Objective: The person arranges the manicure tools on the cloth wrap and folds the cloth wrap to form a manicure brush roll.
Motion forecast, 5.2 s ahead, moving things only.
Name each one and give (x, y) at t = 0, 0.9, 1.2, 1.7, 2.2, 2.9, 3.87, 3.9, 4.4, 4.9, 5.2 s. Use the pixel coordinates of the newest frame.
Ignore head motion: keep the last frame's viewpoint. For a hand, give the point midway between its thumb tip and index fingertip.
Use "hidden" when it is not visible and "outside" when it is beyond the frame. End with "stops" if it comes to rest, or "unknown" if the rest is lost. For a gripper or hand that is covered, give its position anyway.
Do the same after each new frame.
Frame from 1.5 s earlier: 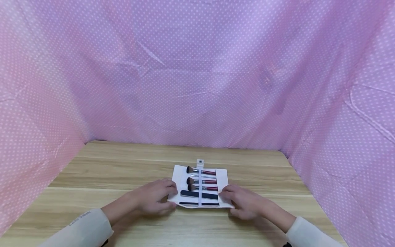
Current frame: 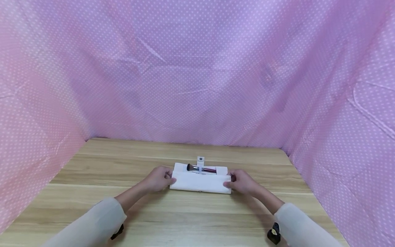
white cloth brush roll with manicure tools: (201, 179) (201, 179) (201, 178) (201, 179) (201, 174) stops
left hand: (170, 184) (178, 179) (182, 183) (185, 189) (186, 177) (184, 167) (184, 166) (184, 167) (192, 165) stops
right hand: (224, 185) (220, 181) (218, 184) (215, 190) (216, 180) (216, 169) (215, 168) (215, 168) (209, 166) (202, 163) (199, 160)

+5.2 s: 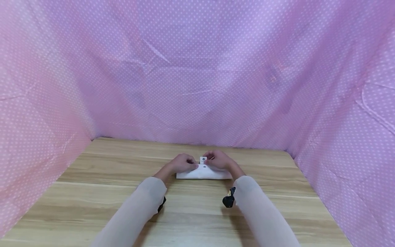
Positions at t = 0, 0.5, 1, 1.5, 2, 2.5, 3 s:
right hand: (203, 161) (203, 163) (205, 166) (204, 168) stops

